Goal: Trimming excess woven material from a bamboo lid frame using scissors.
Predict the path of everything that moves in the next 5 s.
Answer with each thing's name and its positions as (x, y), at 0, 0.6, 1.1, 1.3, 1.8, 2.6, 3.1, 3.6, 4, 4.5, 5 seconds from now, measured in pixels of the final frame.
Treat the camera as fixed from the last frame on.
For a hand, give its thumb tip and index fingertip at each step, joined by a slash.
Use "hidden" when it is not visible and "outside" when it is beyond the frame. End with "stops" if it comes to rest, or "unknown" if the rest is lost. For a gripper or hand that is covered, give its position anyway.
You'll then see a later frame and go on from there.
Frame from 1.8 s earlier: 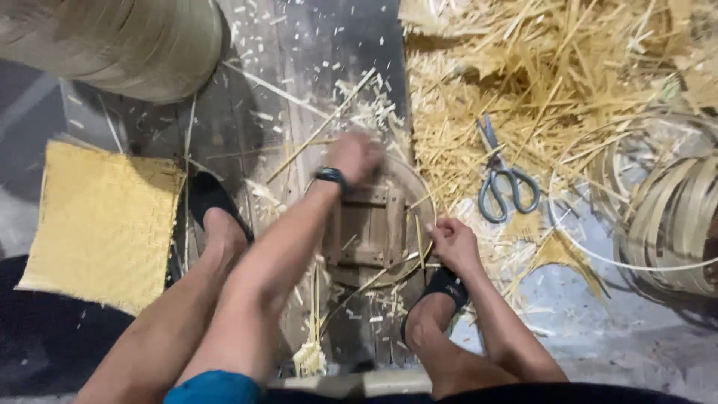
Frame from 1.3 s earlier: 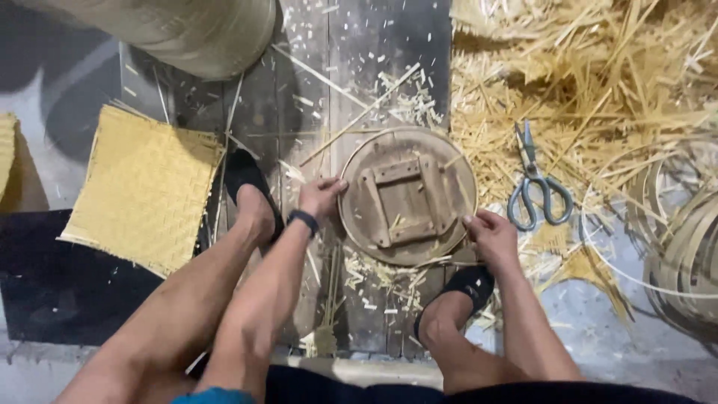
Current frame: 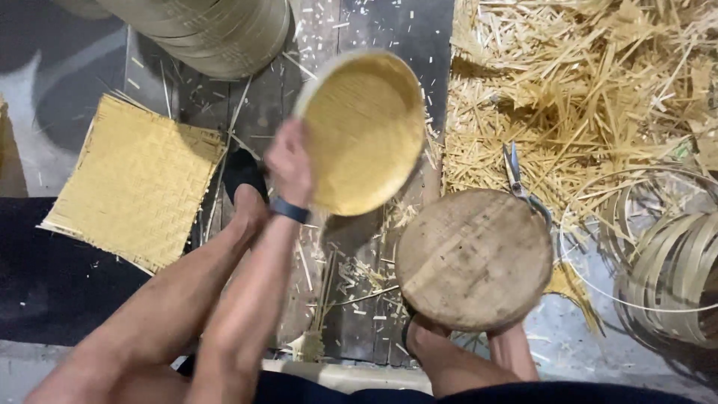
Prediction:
round wooden mold: (473, 259) (415, 231) (376, 213) stops
round woven bamboo lid: (359, 132) (377, 185) (417, 165) outside outside hidden hidden hidden hidden hidden hidden
woven bamboo sheet: hidden hidden (31, 252) (31, 252) (31, 252) (132, 204) (67, 200) (383, 229) (380, 264) (397, 217) (400, 210)
woven bamboo sheet: (135, 182) (135, 182) (135, 182) (135, 182) (135, 182) (139, 199) (84, 196) (215, 147) (427, 148) (457, 57) (153, 208)
left hand: (293, 130)/(297, 120) (329, 127)/(325, 120) (359, 236)/(375, 222) (257, 86)/(276, 69) outside (194, 214)/(188, 213) (136, 182)/(139, 191) (399, 323)/(406, 314) (360, 228)/(351, 193) (353, 106)/(361, 103) (193, 268)/(204, 241)
right hand: (490, 219)/(462, 199) (451, 263)/(431, 258) (453, 288)/(445, 284) (451, 289)/(443, 287) (454, 291)/(445, 292) (449, 280)/(444, 278) (448, 277)/(443, 278) (498, 241)/(468, 244) (471, 255)/(468, 245) (469, 247)/(468, 249) (471, 244)/(474, 242)

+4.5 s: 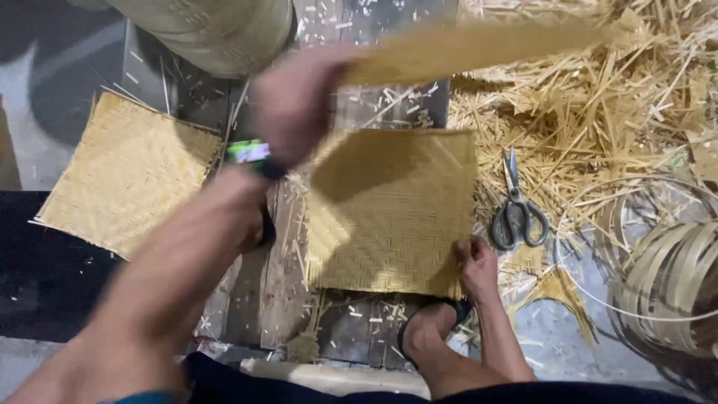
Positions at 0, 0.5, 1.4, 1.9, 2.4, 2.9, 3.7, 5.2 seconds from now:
woven bamboo sheet: (390, 211) (394, 203) (418, 197) (431, 213) (405, 200) (387, 200) (412, 200) (412, 200)
woven bamboo sheet: (460, 50) (127, 191) (155, 210) stops
thin bamboo hoop: (639, 247) (639, 247) (639, 247) (639, 247) (639, 247) (639, 247) (510, 183) (410, 195)
left hand: (352, 95)/(360, 91) (174, 256)/(185, 228) (370, 249)/(370, 242) (390, 268)/(391, 268) (340, 201)/(331, 200) (330, 199)/(320, 197) (366, 135)/(388, 141) (336, 181)/(332, 169)
right hand: (456, 242)/(455, 243) (459, 239)/(461, 237) (394, 249)/(406, 220) (395, 246)/(403, 217) (402, 247)/(414, 211) (614, 326)/(621, 318) outside/(646, 207) (482, 208)/(489, 204)

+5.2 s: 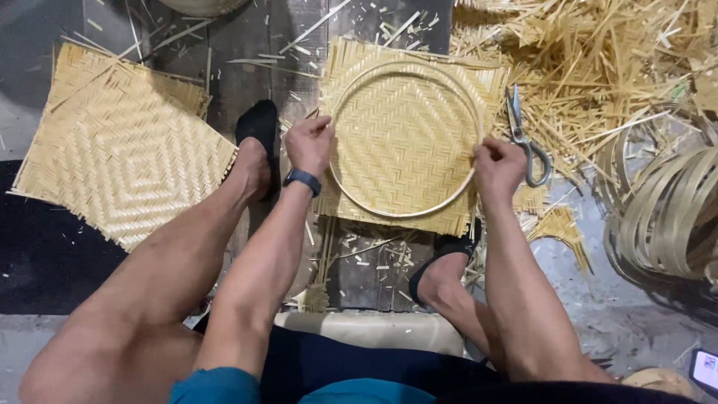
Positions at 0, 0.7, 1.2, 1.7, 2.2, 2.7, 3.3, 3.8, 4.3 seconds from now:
woven bamboo sheet: (408, 137) (408, 137) (408, 137) (425, 142) (435, 139) (435, 145) (441, 135) (441, 139) (424, 137)
thin bamboo hoop: (405, 139) (396, 134) (372, 144) (379, 153) (380, 149) (383, 157) (409, 159) (416, 160) (409, 152)
left hand: (331, 125)/(326, 112) (329, 129)/(326, 125) (327, 139)/(324, 134) (423, 80)/(421, 67) (432, 71)/(434, 61) (440, 75)/(434, 74) (455, 65)/(439, 63) (435, 58)/(423, 49) (366, 74)/(360, 103)
right hand: (481, 142)/(487, 139) (473, 148)/(474, 149) (468, 156)/(473, 152) (374, 213)/(382, 173) (389, 210)/(388, 182) (437, 95)/(432, 86) (505, 81)/(498, 101) (454, 65)/(447, 62) (395, 64)/(423, 66)

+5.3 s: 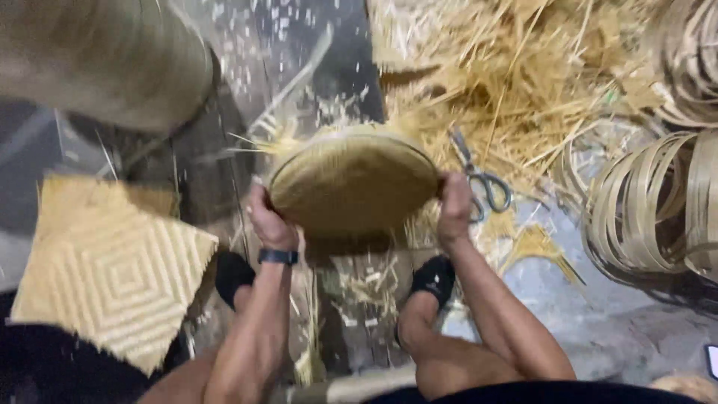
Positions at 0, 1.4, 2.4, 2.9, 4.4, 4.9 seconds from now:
round wooden mold: hidden (356, 207) (365, 217) (364, 221) (363, 218) (362, 225)
woven bamboo sheet: (353, 180) (357, 213) (365, 222) (361, 223) (361, 216) (362, 222)
thin bamboo hoop: (353, 180) (356, 210) (366, 219) (364, 222) (363, 218) (362, 225)
metal scissors: (477, 177) (439, 218) (437, 203) (440, 205) (434, 195) (447, 213)
left hand: (256, 185)/(276, 177) (395, 232)/(388, 189) (369, 256)/(401, 226) (400, 251)/(382, 208) (389, 263)/(386, 204) (375, 270)/(392, 216)
right hand: (456, 177)/(437, 183) (436, 227)/(456, 222) (441, 214)/(464, 199) (452, 208)/(460, 195) (446, 203)/(458, 196) (445, 217)/(459, 218)

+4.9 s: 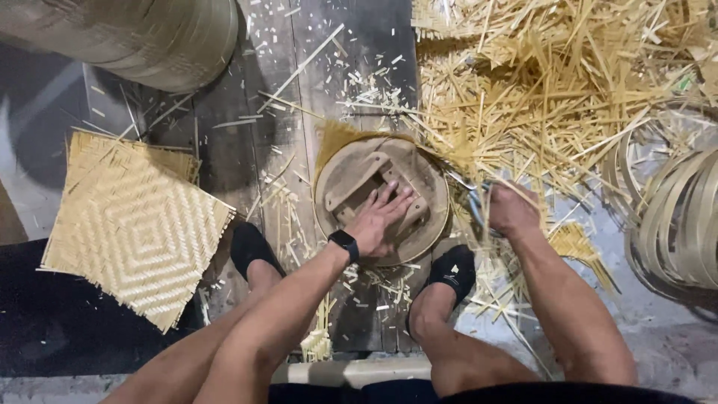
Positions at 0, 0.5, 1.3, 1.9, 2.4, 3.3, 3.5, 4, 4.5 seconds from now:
round wooden mold: (380, 200) (376, 193) (378, 196) (377, 201) (376, 209) (377, 212) (371, 210) (378, 200) (361, 187)
woven bamboo sheet: (380, 198) (377, 191) (379, 196) (377, 201) (376, 209) (376, 212) (372, 209) (381, 198) (370, 181)
thin bamboo hoop: (380, 200) (377, 195) (379, 196) (377, 201) (376, 210) (376, 212) (372, 209) (382, 197) (373, 179)
metal scissors: (473, 193) (477, 195) (473, 182) (443, 170) (525, 175) (521, 184) stops
left hand: (391, 248)/(413, 193) (415, 224)/(390, 181) (391, 242)/(394, 194) (367, 240)/(393, 211) (385, 195)/(382, 192) (337, 170)/(325, 174) (323, 172)/(318, 171) (346, 252)/(336, 253) (338, 230)/(323, 215)
right hand: (471, 197)/(486, 199) (475, 195)/(499, 184) (474, 192)/(492, 187) (458, 176)/(462, 157) (514, 201)/(555, 191) (435, 231)/(437, 227) (434, 231)/(436, 230) (437, 228)/(440, 234) (395, 199)/(410, 171)

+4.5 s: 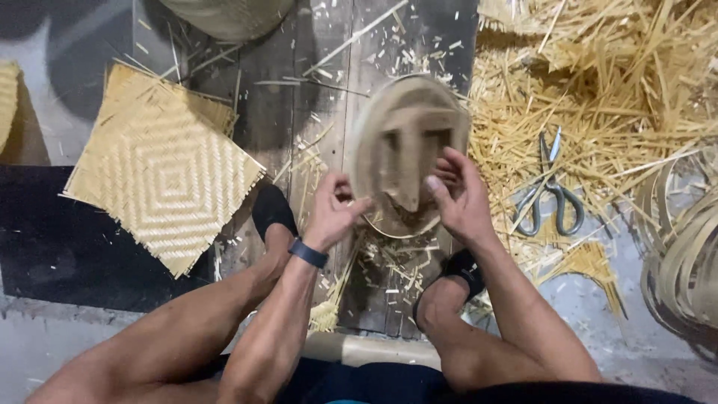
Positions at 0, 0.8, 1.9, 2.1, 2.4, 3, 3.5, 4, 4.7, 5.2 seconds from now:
round wooden mold: (408, 155) (432, 201) (394, 180) stops
woven bamboo sheet: (408, 155) (357, 140) outside outside outside outside outside hidden hidden hidden
woven bamboo sheet: (168, 180) (168, 180) (168, 180) (168, 180) (168, 180) (168, 180) (152, 196) (342, 164) (395, 170) (420, 201)
thin bamboo hoop: (408, 155) (357, 140) outside outside outside outside outside hidden hidden hidden
left hand: (368, 199)/(354, 183) (280, 79)/(282, 112) outside outside outside (237, 150)/(202, 100) (232, 211)/(208, 188) (352, 231)/(369, 216) (338, 172)/(330, 168) (406, 262)/(405, 255)
right hand: (434, 175)/(450, 151) (454, 198)/(421, 190) (463, 238)/(457, 235) (464, 238)/(459, 236) (462, 242)/(457, 240) (461, 252)/(458, 251) (449, 232)/(453, 230) (505, 200)/(476, 195) (433, 196)/(454, 168) (395, 213)/(399, 181)

